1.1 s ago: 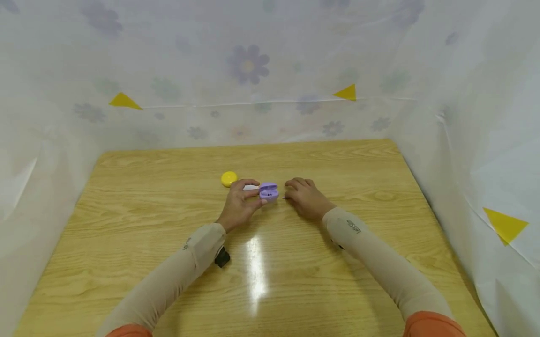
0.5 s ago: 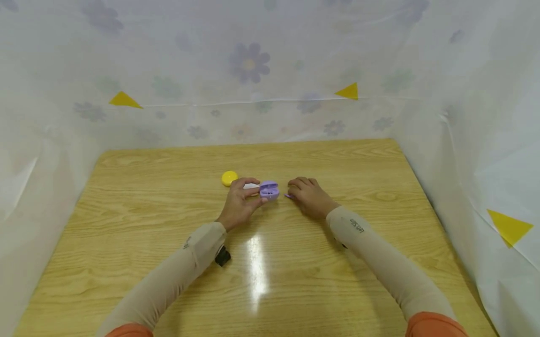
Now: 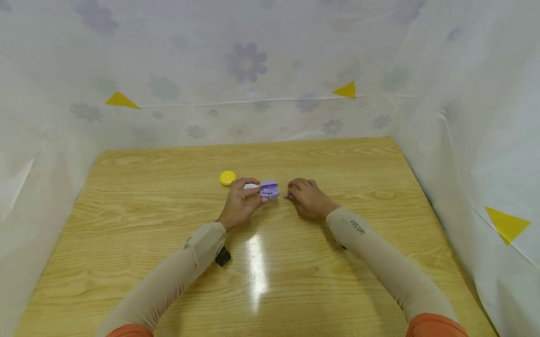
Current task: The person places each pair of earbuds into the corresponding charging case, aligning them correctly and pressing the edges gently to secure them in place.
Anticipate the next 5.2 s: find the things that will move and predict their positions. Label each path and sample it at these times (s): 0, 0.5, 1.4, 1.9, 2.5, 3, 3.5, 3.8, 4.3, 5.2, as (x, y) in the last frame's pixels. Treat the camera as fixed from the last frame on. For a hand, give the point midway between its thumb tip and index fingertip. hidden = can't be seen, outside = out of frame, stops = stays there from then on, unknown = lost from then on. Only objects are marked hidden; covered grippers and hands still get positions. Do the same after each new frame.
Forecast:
purple earbud: (287, 198) (286, 198) (288, 196) (286, 183) (278, 183) (274, 187) hidden hidden hidden hidden
right hand: (291, 195) (291, 198) (293, 193) (291, 181) (285, 183) (280, 187) (279, 189) (278, 191) (278, 193) (280, 189)

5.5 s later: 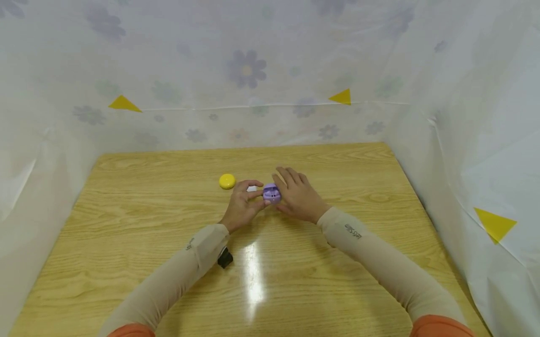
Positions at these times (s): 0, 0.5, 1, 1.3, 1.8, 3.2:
purple earbud charging case: (272, 193) (271, 194) (270, 194) (271, 195) (272, 194) (278, 184)
left hand: (271, 198) (270, 198) (271, 198) (271, 197) (273, 198) (272, 216)

